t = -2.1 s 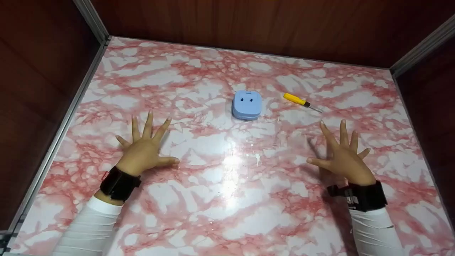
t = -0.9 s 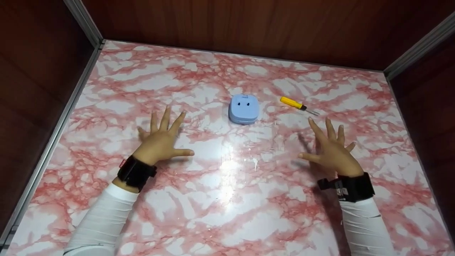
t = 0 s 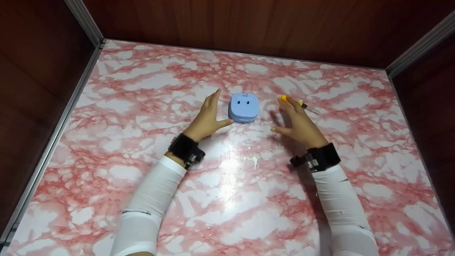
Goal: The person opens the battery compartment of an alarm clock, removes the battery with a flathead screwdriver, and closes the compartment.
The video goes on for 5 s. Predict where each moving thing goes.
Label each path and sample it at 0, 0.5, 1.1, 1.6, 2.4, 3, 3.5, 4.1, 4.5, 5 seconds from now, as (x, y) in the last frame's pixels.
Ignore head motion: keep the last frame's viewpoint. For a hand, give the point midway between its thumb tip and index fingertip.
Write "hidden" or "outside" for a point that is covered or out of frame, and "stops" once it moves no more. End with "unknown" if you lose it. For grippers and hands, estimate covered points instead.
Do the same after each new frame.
light blue battery cover: (245, 98) (244, 98) (244, 97) (244, 98) (244, 98) (244, 98) (242, 98) (243, 98) (244, 98) (254, 94)
left hand: (230, 103) (242, 103) stops
right hand: (278, 112) (254, 101) (248, 103) (247, 103) (247, 103) (248, 99) (250, 94) (251, 95) (252, 94) (264, 89)

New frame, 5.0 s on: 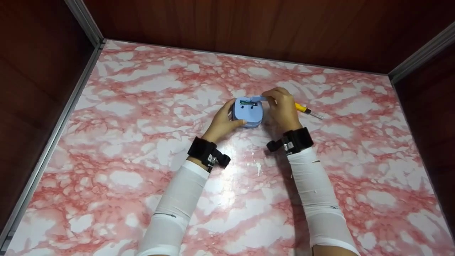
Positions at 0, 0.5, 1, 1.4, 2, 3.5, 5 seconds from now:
light blue battery cover: (259, 99) (275, 99) (296, 99) (306, 102) (318, 99) stops
right hand: (268, 93) (283, 94) (302, 99) (313, 100) (322, 99) (327, 95) (326, 97)

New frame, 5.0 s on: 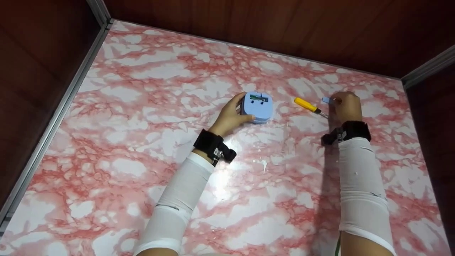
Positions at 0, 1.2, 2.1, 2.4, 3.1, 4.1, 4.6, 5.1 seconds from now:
yellow-handled flathead screwdriver: (312, 108) (312, 108) (312, 108) (306, 104) (305, 105) (307, 99) (310, 97) (314, 94)
right hand: (337, 97) (336, 97) (307, 94) (300, 97) (299, 100) (305, 93) (309, 92) (315, 87)

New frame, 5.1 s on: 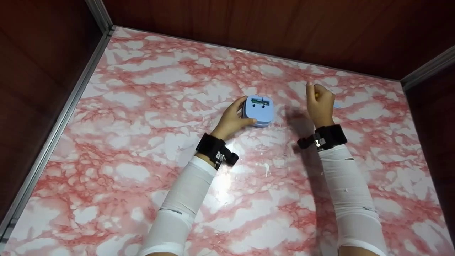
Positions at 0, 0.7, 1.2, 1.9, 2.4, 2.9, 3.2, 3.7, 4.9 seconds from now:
yellow-handled flathead screwdriver: (315, 97) (302, 101) (294, 96) (284, 94) (281, 94) (282, 93) (283, 94) (287, 95) (291, 97)
right hand: (316, 90) (321, 82) (320, 77) (307, 77) (300, 77) (303, 76) (306, 75) (314, 79) (320, 89)

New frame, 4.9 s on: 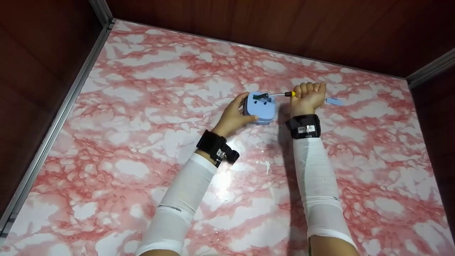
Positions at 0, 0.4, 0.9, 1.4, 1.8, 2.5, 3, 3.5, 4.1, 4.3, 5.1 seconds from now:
yellow-handled flathead screwdriver: (294, 94) (295, 97) (295, 99) (297, 99) (298, 99) (309, 102) (320, 102) hidden hidden hidden (335, 108)
right hand: (324, 86) (326, 88) (326, 90) (327, 89) (330, 88) (341, 88) (348, 85) (348, 87) (350, 94) (346, 96) (330, 105)

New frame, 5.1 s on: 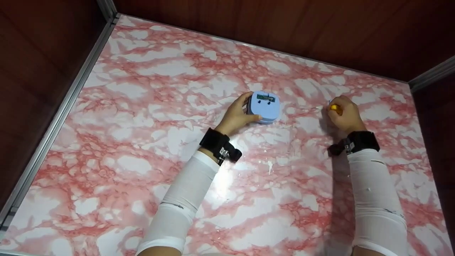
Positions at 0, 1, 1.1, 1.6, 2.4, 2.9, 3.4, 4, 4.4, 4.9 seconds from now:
right hand: (333, 107) (325, 107) (325, 107) (324, 108) (325, 108) (324, 108) (324, 107) (326, 105) (320, 100) (301, 99)

